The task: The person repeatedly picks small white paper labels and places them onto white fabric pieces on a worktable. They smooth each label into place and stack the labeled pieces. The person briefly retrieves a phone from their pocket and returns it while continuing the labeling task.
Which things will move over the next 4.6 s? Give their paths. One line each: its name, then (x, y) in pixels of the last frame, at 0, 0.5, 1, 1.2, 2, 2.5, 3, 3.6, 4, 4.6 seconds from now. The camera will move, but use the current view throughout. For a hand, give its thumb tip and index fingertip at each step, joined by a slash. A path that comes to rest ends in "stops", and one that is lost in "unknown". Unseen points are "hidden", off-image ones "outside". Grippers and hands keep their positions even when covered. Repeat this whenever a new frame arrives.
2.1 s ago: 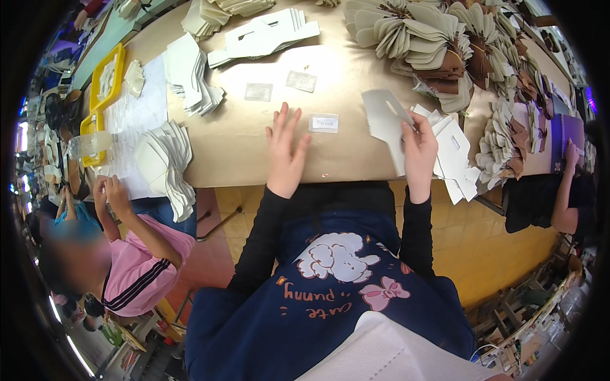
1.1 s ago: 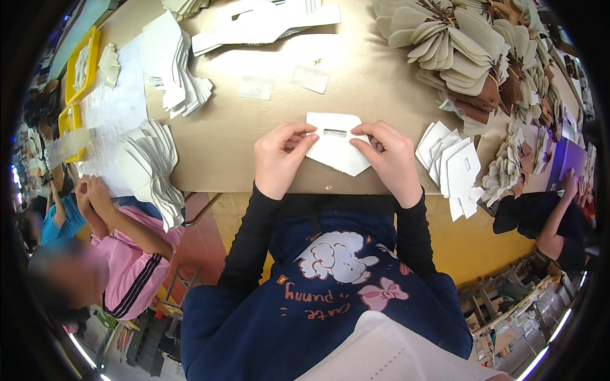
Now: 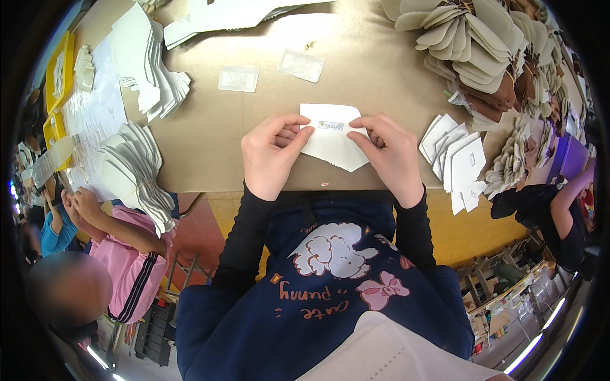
white fabric piece with slot: (336, 139) (336, 139) (336, 139) (337, 139) (337, 138) (334, 136) (332, 135) (331, 136) (334, 134) (350, 141)
small white label: (331, 126) (331, 126) (331, 126) (331, 126) (331, 126) (331, 126) (331, 126) (331, 126) (331, 126) (347, 133)
left hand: (307, 129)/(303, 122) (306, 128)/(307, 122) (307, 131)/(314, 123) (305, 132)/(317, 122) (306, 139)/(328, 124) (309, 131)/(306, 118) (313, 132)/(304, 116) (318, 131)/(315, 117) (325, 126)/(306, 102) (322, 139)/(321, 107)

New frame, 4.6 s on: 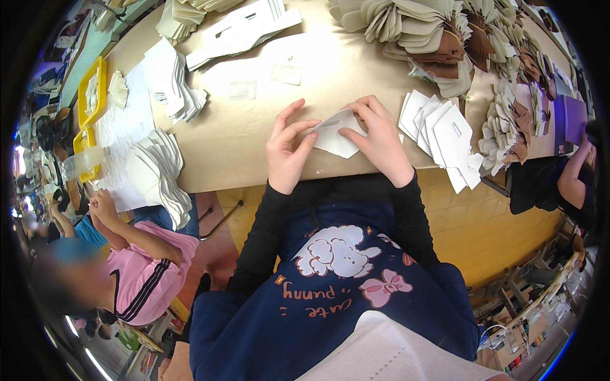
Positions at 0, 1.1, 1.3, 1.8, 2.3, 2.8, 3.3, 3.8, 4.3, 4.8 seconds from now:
white fabric piece with slot: (337, 133) (356, 157) (359, 161) (359, 169) (359, 174) (359, 175) (362, 165) (359, 159) (356, 159) (361, 165)
small white label: (330, 122) (358, 147) (360, 151) (361, 158) (362, 162) (361, 165) (364, 155) (361, 146) (358, 148) (362, 155)
left hand: (314, 134)/(308, 107) (353, 163)/(354, 153) (356, 161)/(357, 152) (350, 165)/(359, 157) (332, 165)/(348, 170) (339, 146)/(343, 151) (362, 166)/(351, 137) (368, 155)/(336, 112) (365, 158)/(336, 118) (369, 164)/(341, 126)
right hand: (345, 128)/(346, 103) (369, 163)/(365, 154) (371, 165)/(367, 157) (372, 169)/(364, 161) (374, 173)/(365, 163) (374, 173)/(366, 163) (379, 164)/(377, 160) (376, 156)/(371, 148) (375, 158)/(375, 155) (378, 160)/(372, 155)

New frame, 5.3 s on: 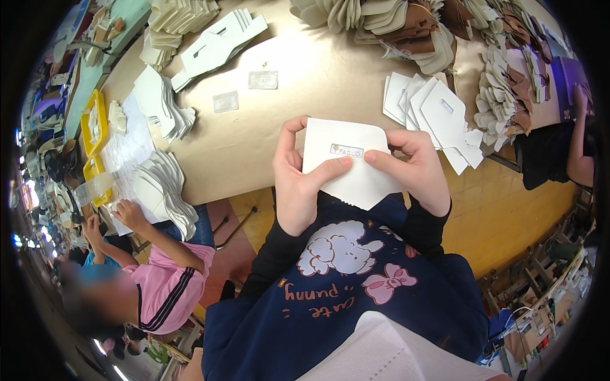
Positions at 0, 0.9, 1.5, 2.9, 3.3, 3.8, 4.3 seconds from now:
white fabric piece with slot: (352, 162) (409, 130) (446, 118) stops
small white label: (347, 151) (408, 115) (447, 103) stops
smartphone: hidden hidden hidden hidden hidden (424, 247) (451, 208)
left hand: (346, 157)/(314, 120) (340, 128)/(339, 111) (303, 92)/(306, 84) (333, 98)/(337, 88) (332, 99)/(336, 91) (320, 101)/(324, 94) (309, 96)/(313, 87)
right hand: (367, 157)/(359, 147) (428, 129)/(438, 136) (395, 193)/(395, 185) (400, 210)/(404, 193) (414, 199)/(411, 186) (430, 254)/(430, 246) (489, 214)/(475, 208)

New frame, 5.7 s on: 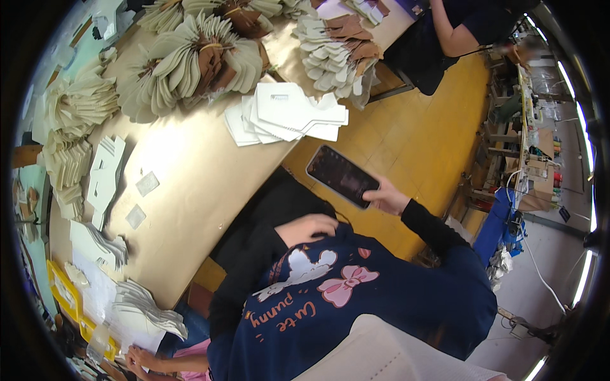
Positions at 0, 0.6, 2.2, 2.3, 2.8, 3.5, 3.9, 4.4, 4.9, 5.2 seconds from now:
smartphone: (342, 176) (352, 225) (344, 227) (344, 227) hidden hidden hidden hidden hidden hidden
white fabric piece with slot: (102, 179) (102, 179) (102, 179) (102, 179) (102, 179) (102, 179) (102, 179) (102, 179) (111, 170) (155, 171)
left hand: (328, 240)/(329, 234) (324, 211)/(318, 207) (328, 222)/(318, 226) (327, 222)/(318, 226) (350, 215)/(342, 216) (351, 216)/(344, 217) (350, 214)/(342, 216) (303, 201)/(303, 201) (101, 186)/(83, 191) (136, 223)/(123, 222)
right hand: (365, 190)/(356, 174) (375, 237)/(365, 228) (369, 244)/(358, 232) (371, 244)/(358, 232) (362, 233)/(358, 216) (353, 223)/(347, 209) (357, 225)/(348, 199) (345, 216)/(335, 215) (301, 188)/(300, 185) (246, 185)/(242, 178)

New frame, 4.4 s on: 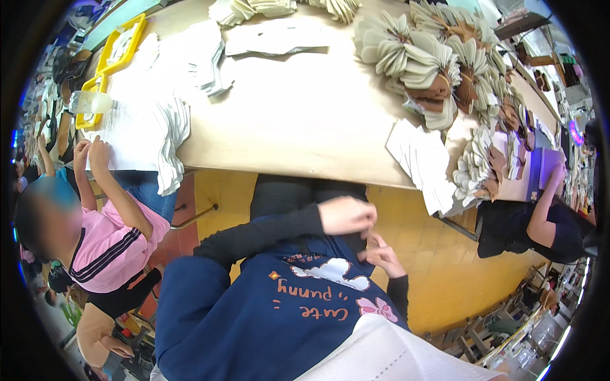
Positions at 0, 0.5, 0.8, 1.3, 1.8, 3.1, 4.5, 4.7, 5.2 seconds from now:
white fabric piece with slot: (272, 38) (285, 41) (346, 89) (367, 169) (384, 169) (390, 171) (398, 162) (400, 159) (370, 163)
small white label: (306, 83) (306, 83) (306, 83) (310, 85) (335, 118) (347, 123) (346, 134) (344, 136) (347, 128)
left hand: (370, 223)/(367, 223) (264, 37)/(247, 21) (276, 88)/(274, 74) (311, 95)/(307, 84) (327, 114)/(325, 109) (333, 144)/(347, 131) (356, 170)/(352, 133) (356, 176)/(352, 136) (333, 153)/(319, 116)
right hand: (366, 264)/(362, 256) (370, 215)/(371, 212) (373, 172)/(378, 165) (380, 168)/(383, 164) (399, 169)/(398, 164) (404, 169)/(406, 160) (410, 166)/(417, 153) (413, 162)/(420, 148) (387, 160)/(398, 138)

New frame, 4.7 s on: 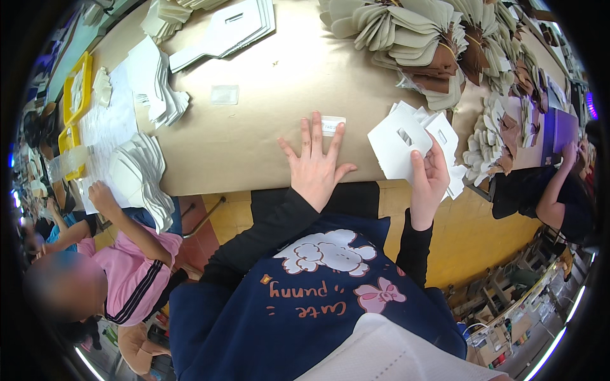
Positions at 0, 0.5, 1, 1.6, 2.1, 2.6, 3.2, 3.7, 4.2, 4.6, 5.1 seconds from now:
white fabric piece with slot: (400, 144) (365, 159) (336, 142) (335, 139) stops
left hand: (352, 166)/(341, 124) (318, 161)/(294, 119) (309, 135)/(304, 128) stops
right hand: (416, 151)/(423, 131) (383, 157)/(394, 129) (356, 140)/(356, 131) (353, 136)/(353, 128) (353, 136)/(354, 128) (354, 136)/(354, 127) (353, 136)/(353, 127) (353, 136)/(353, 127) (353, 135)/(352, 128) (354, 135)/(350, 126) (350, 136)/(341, 120)

